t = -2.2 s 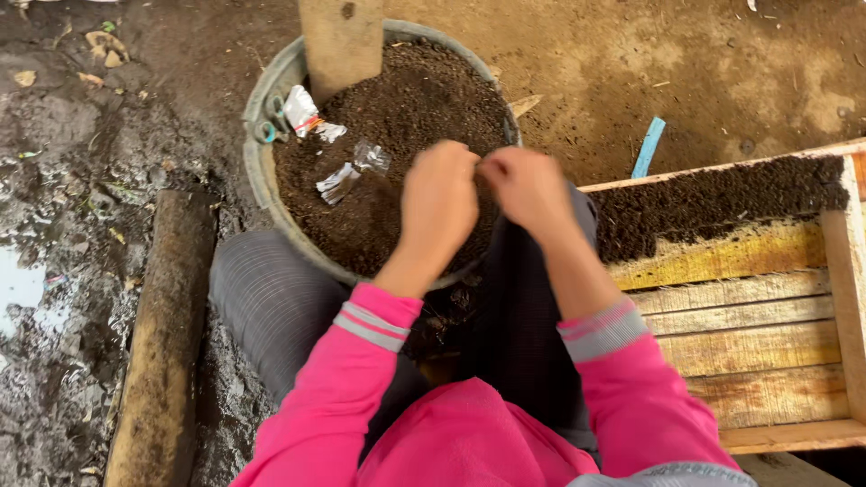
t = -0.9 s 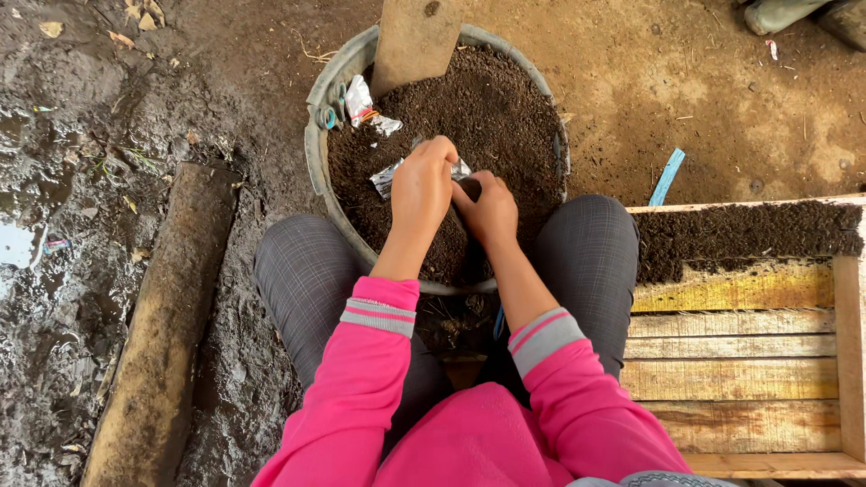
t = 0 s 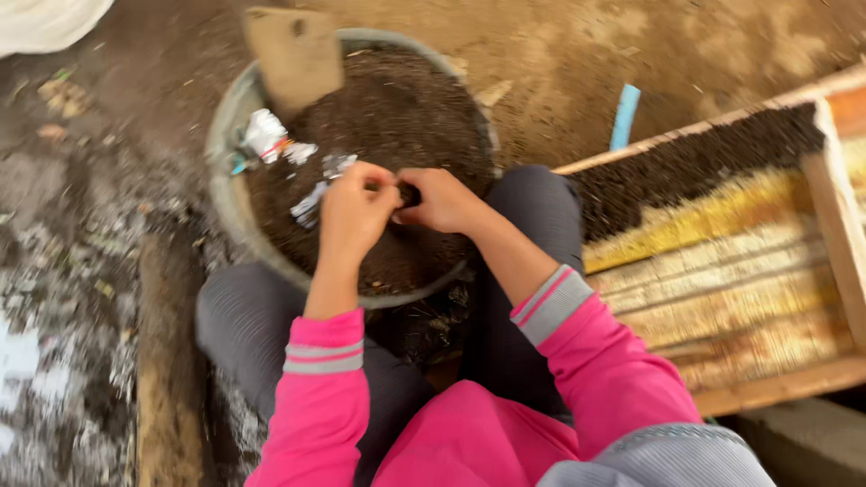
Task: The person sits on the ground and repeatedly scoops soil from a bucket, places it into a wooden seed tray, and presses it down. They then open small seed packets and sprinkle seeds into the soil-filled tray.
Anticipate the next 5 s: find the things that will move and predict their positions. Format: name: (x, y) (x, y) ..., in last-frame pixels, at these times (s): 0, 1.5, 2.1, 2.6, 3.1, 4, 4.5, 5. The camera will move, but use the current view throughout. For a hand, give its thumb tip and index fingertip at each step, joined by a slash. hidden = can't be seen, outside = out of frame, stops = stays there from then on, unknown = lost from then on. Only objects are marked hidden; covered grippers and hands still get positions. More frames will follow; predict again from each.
small clear plastic seedling bag: (338, 165) (359, 159) (352, 182) (360, 174) (397, 190) (661, 211) hidden hidden
left hand: (391, 192)/(390, 182) (357, 159)/(356, 150) (361, 179)/(349, 166) (351, 172)/(357, 169) (397, 202)/(392, 187) (634, 286)/(632, 284) (363, 185)/(372, 198) (317, 215)/(316, 220)
right hand: (397, 218)/(396, 199) (384, 182)/(391, 169) (375, 172)/(377, 174) (363, 182)/(376, 186) (389, 151)/(383, 153) (651, 215)/(661, 203) (501, 149)/(500, 135) (364, 199)/(367, 189)

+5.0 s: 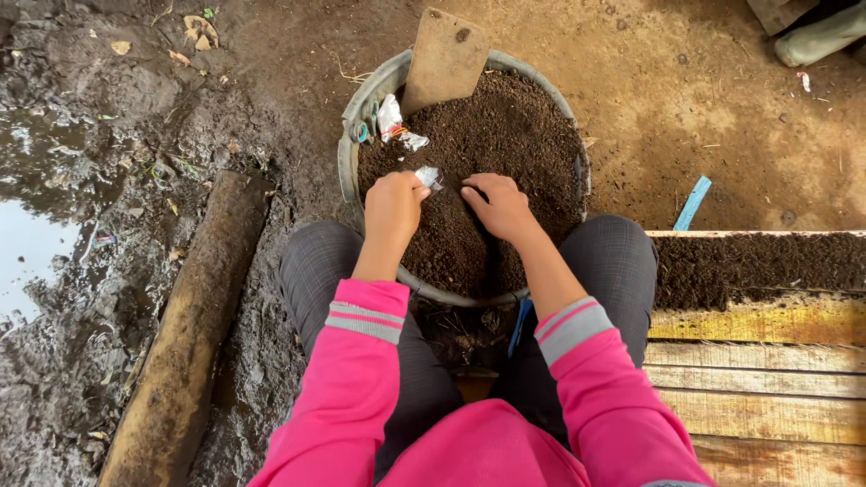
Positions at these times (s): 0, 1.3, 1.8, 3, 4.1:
small clear plastic seedling bag: (428, 177) (506, 193) (553, 190) hidden hidden
small clear plastic seedling bag: hidden hidden hidden (562, 204) (479, 165)
left hand: (424, 187)/(419, 191) (496, 189)/(505, 176) (550, 189)/(553, 172) (572, 184)/(547, 167) (462, 168)/(468, 164)
right hand: (464, 187)/(465, 181) (560, 140)/(539, 143) (537, 202)/(537, 178) (567, 206)/(564, 201) (514, 179)/(523, 174)

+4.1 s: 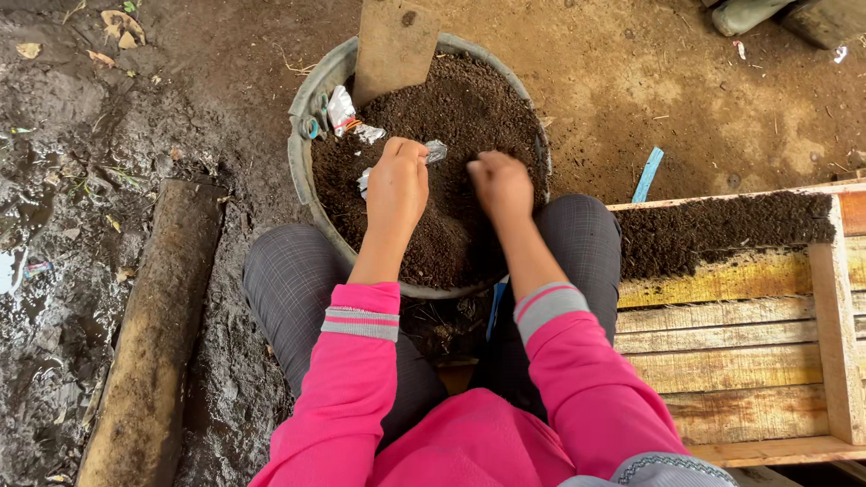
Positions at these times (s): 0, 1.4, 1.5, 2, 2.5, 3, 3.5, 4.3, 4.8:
small clear plastic seedling bag: (434, 152) (724, 251) (718, 263) hidden hidden hidden hidden hidden hidden
small clear plastic seedling bag: hidden hidden hidden hidden (388, 172) (422, 165) (428, 170) (472, 185) (521, 176)
left hand: (417, 156)/(422, 152) (663, 294)/(669, 289) (667, 318)/(670, 316) (558, 190)/(546, 206) (392, 179)/(381, 185) (422, 161)/(417, 167) (411, 164)/(411, 163) (463, 195)/(458, 181) (497, 204)/(504, 186)
right hand: (472, 163)/(481, 157) (709, 256)/(724, 257) (706, 268)/(726, 264) (699, 217)/(703, 228) (422, 181)/(419, 171) (435, 156)/(428, 158) (431, 164)/(430, 164) (477, 148)/(461, 146) (520, 182)/(515, 164)

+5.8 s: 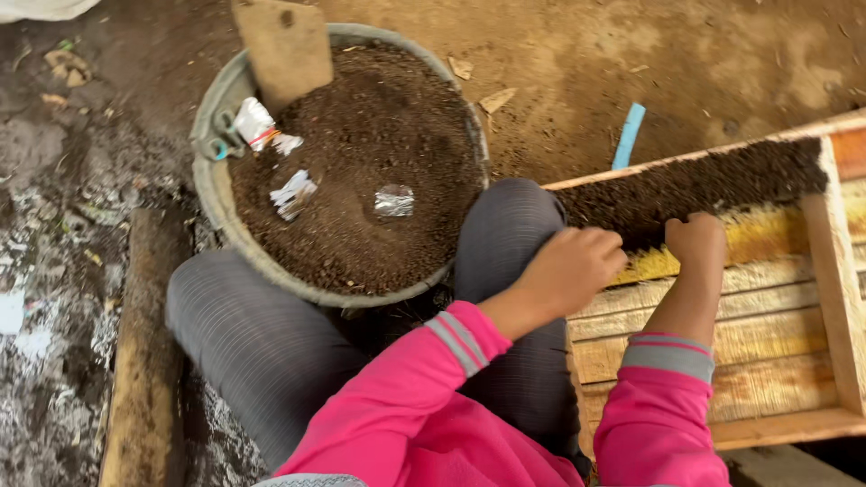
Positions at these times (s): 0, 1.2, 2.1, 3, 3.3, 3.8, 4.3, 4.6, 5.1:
small clear plastic seedling bag: (394, 202) (350, 175) (394, 188) (693, 227) hidden hidden hidden hidden hidden
small clear plastic seedling bag: hidden hidden hidden hidden hidden (302, 190) (315, 190) (323, 177) (388, 195)
left hand: (595, 268)/(610, 267) (332, 167)/(333, 167) (384, 193)/(385, 176) (625, 304)/(623, 298) (458, 196)/(460, 208) (310, 200)/(298, 202) (296, 191)/(287, 192) (298, 171)/(301, 173) (378, 208)/(374, 188)
right hand: (676, 222)/(693, 216) (408, 146)/(426, 159) (396, 205)/(379, 164) (683, 237)/(687, 236) (652, 180)/(651, 191) (352, 195)/(352, 182) (323, 178)/(324, 177) (353, 189)/(375, 184) (397, 130)/(384, 154)

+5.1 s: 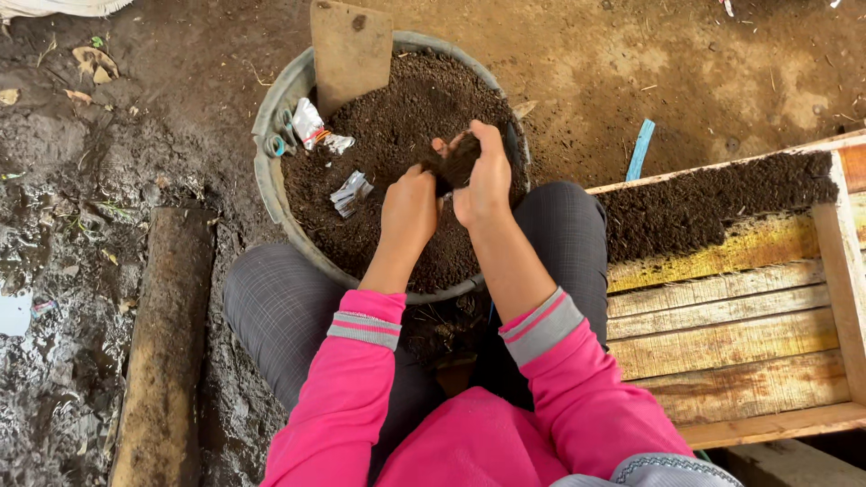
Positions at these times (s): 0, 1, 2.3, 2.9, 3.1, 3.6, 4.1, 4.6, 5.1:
small clear plastic seedling bag: (442, 189) (590, 154) hidden hidden hidden hidden hidden hidden hidden
small clear plastic seedling bag: hidden (443, 186) hidden (436, 187) (439, 183) (416, 175) (448, 191) (442, 198) (592, 182)
left hand: (433, 201)/(429, 183) (506, 193)/(516, 168) (438, 195)/(441, 192) (424, 191)/(430, 184) (435, 203)/(406, 165) (395, 175)/(400, 183) (436, 201)/(437, 186) (419, 192)/(420, 175) (600, 189)/(626, 138)
right hand: (474, 123)/(461, 146) (583, 166)/(593, 136) (465, 173)/(476, 177) (455, 197)/(450, 199) (446, 201)/(450, 206) (437, 199)/(456, 196) (482, 138)/(463, 157) (432, 219)/(433, 185) (592, 190)/(592, 170)

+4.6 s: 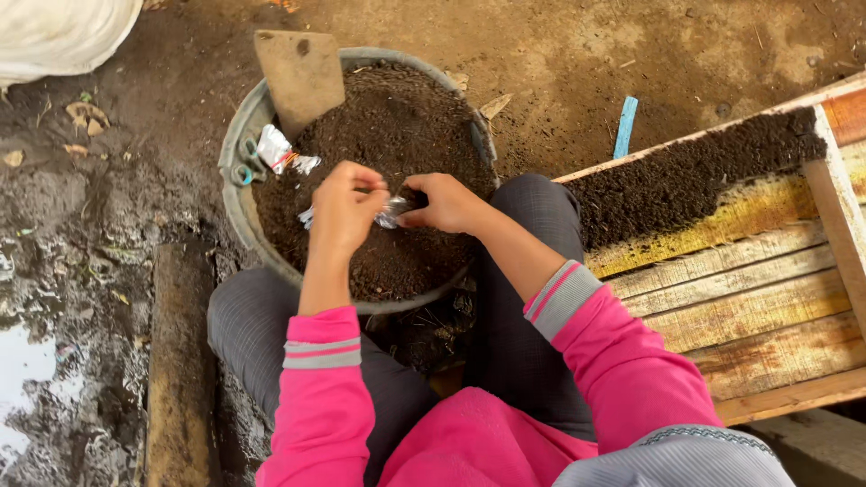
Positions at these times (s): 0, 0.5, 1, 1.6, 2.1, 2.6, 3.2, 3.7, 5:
small clear plastic seedling bag: (410, 200) (551, 163) (743, 186) hidden hidden hidden hidden hidden hidden
small clear plastic seedling bag: hidden hidden hidden (641, 201) (407, 211) (382, 194) (414, 197) (691, 165) hidden
left hand: (379, 197)/(378, 181) (550, 170)/(565, 116) (667, 257)/(671, 261) (622, 196)/(629, 186) (404, 204)/(400, 215) (365, 189)/(375, 193) (414, 208)/(409, 193) (632, 219)/(635, 204) (379, 187)/(370, 173)
right hand: (399, 222)/(398, 188) (546, 172)/(547, 151) (727, 198)/(748, 187) (719, 185)/(748, 171) (414, 200)/(411, 198) (383, 208)/(400, 208) (427, 180)/(404, 146) (668, 176)/(690, 163) (406, 178)/(402, 180)

